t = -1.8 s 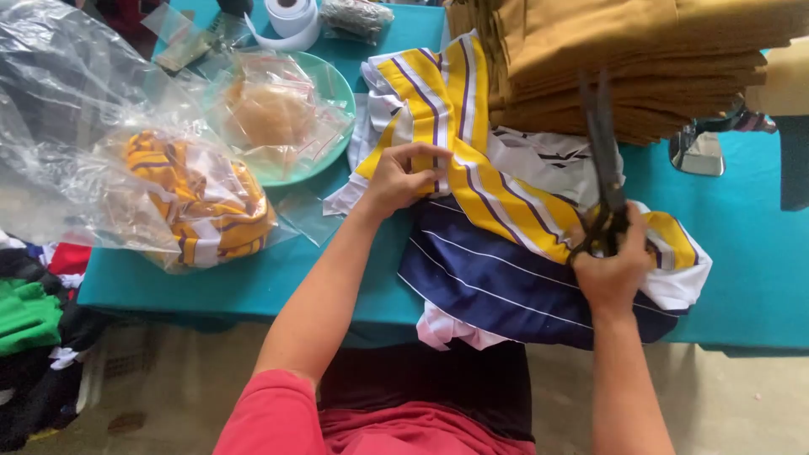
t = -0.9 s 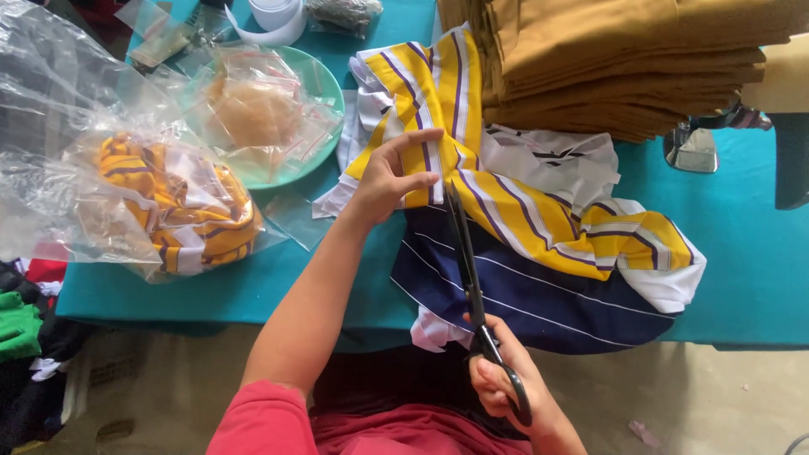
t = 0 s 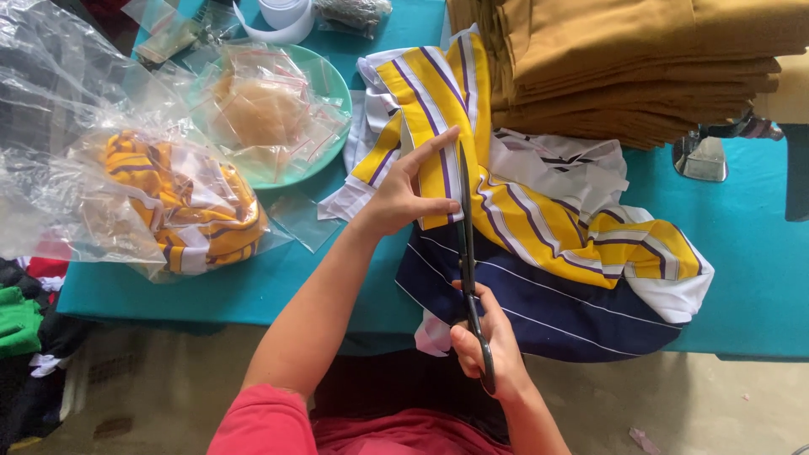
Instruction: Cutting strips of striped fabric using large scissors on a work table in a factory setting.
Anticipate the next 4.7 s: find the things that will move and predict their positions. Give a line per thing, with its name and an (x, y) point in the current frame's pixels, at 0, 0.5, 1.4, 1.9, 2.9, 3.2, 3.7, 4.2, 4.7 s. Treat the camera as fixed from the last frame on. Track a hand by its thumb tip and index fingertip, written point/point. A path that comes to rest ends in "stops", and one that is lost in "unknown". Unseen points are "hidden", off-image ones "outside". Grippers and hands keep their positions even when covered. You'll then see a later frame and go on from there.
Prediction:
large black scissors: (469, 276) (472, 277) (453, 316) (455, 338) stops
yellow striped fabric: (508, 206) (510, 207) (504, 223) (507, 234) stops
left hand: (457, 203)/(459, 139) (460, 209)/(465, 146) (438, 241)/(441, 178) (442, 277)/(445, 205) (443, 280)/(446, 207) (441, 289)/(446, 208) (438, 293)/(443, 208) (429, 251)/(434, 208) (440, 282)/(436, 202)
right hand: (451, 328)/(452, 288) (449, 328)/(452, 293) (438, 385)/(437, 330) (435, 400)/(435, 357) (443, 420)/(439, 356) (444, 422)/(439, 357) (440, 408)/(440, 358) (450, 443)/(446, 346) (456, 435)/(448, 342)

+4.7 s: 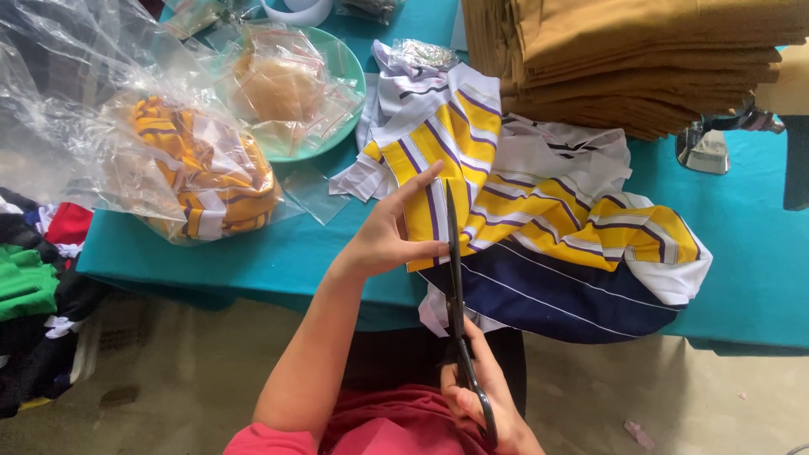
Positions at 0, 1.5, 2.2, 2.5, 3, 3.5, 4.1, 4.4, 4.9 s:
left hand: (446, 248)/(444, 172) (440, 233)/(440, 180) (445, 257)/(438, 176) (442, 241)/(440, 177) (446, 240)/(441, 172) (451, 256)/(444, 174) (440, 224)/(446, 180) (444, 231)/(445, 179) (445, 250)/(435, 167)

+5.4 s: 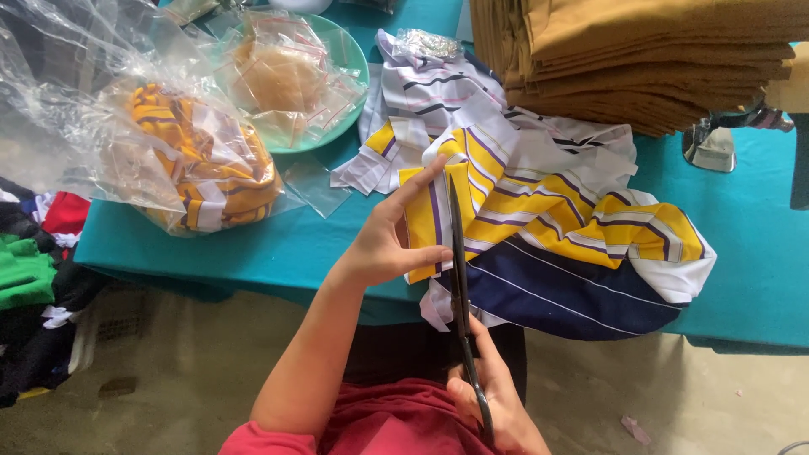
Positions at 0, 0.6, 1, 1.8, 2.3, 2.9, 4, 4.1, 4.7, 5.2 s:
left hand: (449, 254)/(446, 168) (440, 220)/(444, 177) (446, 253)/(444, 169) (441, 258)/(443, 171) (447, 266)/(444, 175) (444, 266)/(439, 171) (444, 269)/(439, 173) (444, 269)/(439, 173) (445, 269)/(440, 173) (439, 260)/(438, 173)
right hand: (446, 381)/(459, 310) (445, 387)/(455, 317) (454, 398)/(454, 310) (446, 393)/(456, 317) (457, 404)/(451, 314) (458, 408)/(452, 315) (456, 399)/(453, 313) (457, 402)/(451, 314) (458, 401)/(451, 315) (447, 385)/(458, 316)

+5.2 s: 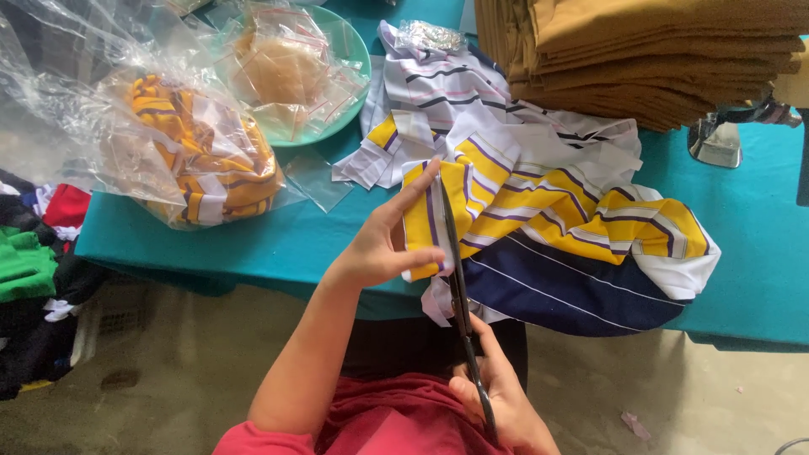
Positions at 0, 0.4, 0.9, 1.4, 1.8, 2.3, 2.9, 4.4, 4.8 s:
large black scissors: (461, 310) (521, 288) (603, 164) (624, 140) outside (674, 167) (612, 168) (664, 173) (662, 171)
yellow striped fabric: (531, 202) (514, 200) (517, 203) (525, 196) (663, 144) (608, 182) (582, 175) (593, 180) (594, 179)
navy fabric with thin white stripes: (554, 283) (554, 283) (554, 283) (580, 267) (620, 232) (628, 243) stops
left hand: (441, 256)/(439, 168) (386, 166)/(388, 145) (404, 183)/(419, 177) (403, 168)/(418, 162) (511, 87)/(546, 84) (462, 173)/(490, 152) (453, 159)/(457, 111) (480, 186)/(500, 169) (458, 181)/(496, 174)
right hand: (448, 380)/(459, 312) (516, 359)/(536, 278) (531, 215)/(601, 174) (588, 189)/(640, 139) outside (606, 208)/(678, 173) (573, 207)/(631, 180) (604, 205)/(679, 192) (604, 204)/(675, 188)

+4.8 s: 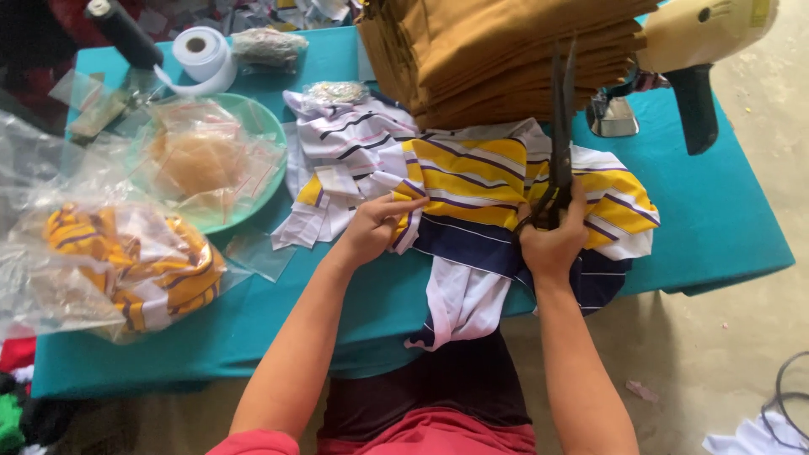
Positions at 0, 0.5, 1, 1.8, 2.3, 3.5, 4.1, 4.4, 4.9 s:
large black scissors: (561, 162) (560, 159) (583, 163) (564, 161) (532, 215) (437, 285) (433, 281) stops
yellow striped fabric: (508, 183) (508, 182) (515, 182) (510, 181) (504, 199) stops
left hand: (393, 216)/(423, 201) (402, 212)/(419, 198) (428, 219)/(439, 197) (418, 208)/(424, 185) (413, 205)/(409, 165) (411, 220)/(403, 168) (412, 223)/(405, 169) (412, 224)/(405, 168) (404, 200)/(406, 171)
right hand: (525, 202)/(576, 174) (525, 201)/(578, 175) (531, 203)/(588, 182) (523, 202)/(575, 176) (515, 262)/(532, 217) (443, 341)/(439, 293) (436, 338)/(436, 291) (432, 338)/(437, 291) (425, 344)/(435, 290)

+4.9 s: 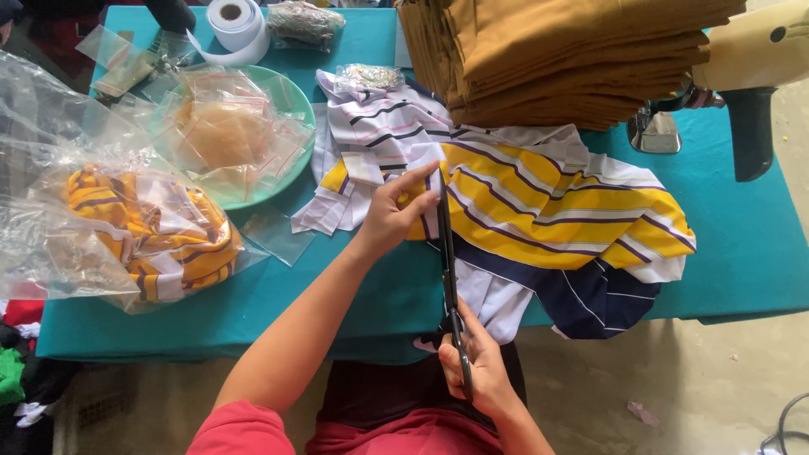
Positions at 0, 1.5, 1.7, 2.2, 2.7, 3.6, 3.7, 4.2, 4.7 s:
left hand: (434, 195)/(438, 165) (439, 220)/(428, 154) (440, 221)/(430, 156) (432, 196)/(433, 160) (435, 209)/(429, 156) (435, 213)/(426, 154) (436, 214)/(426, 154) (436, 216)/(428, 156) (423, 190)/(423, 156)

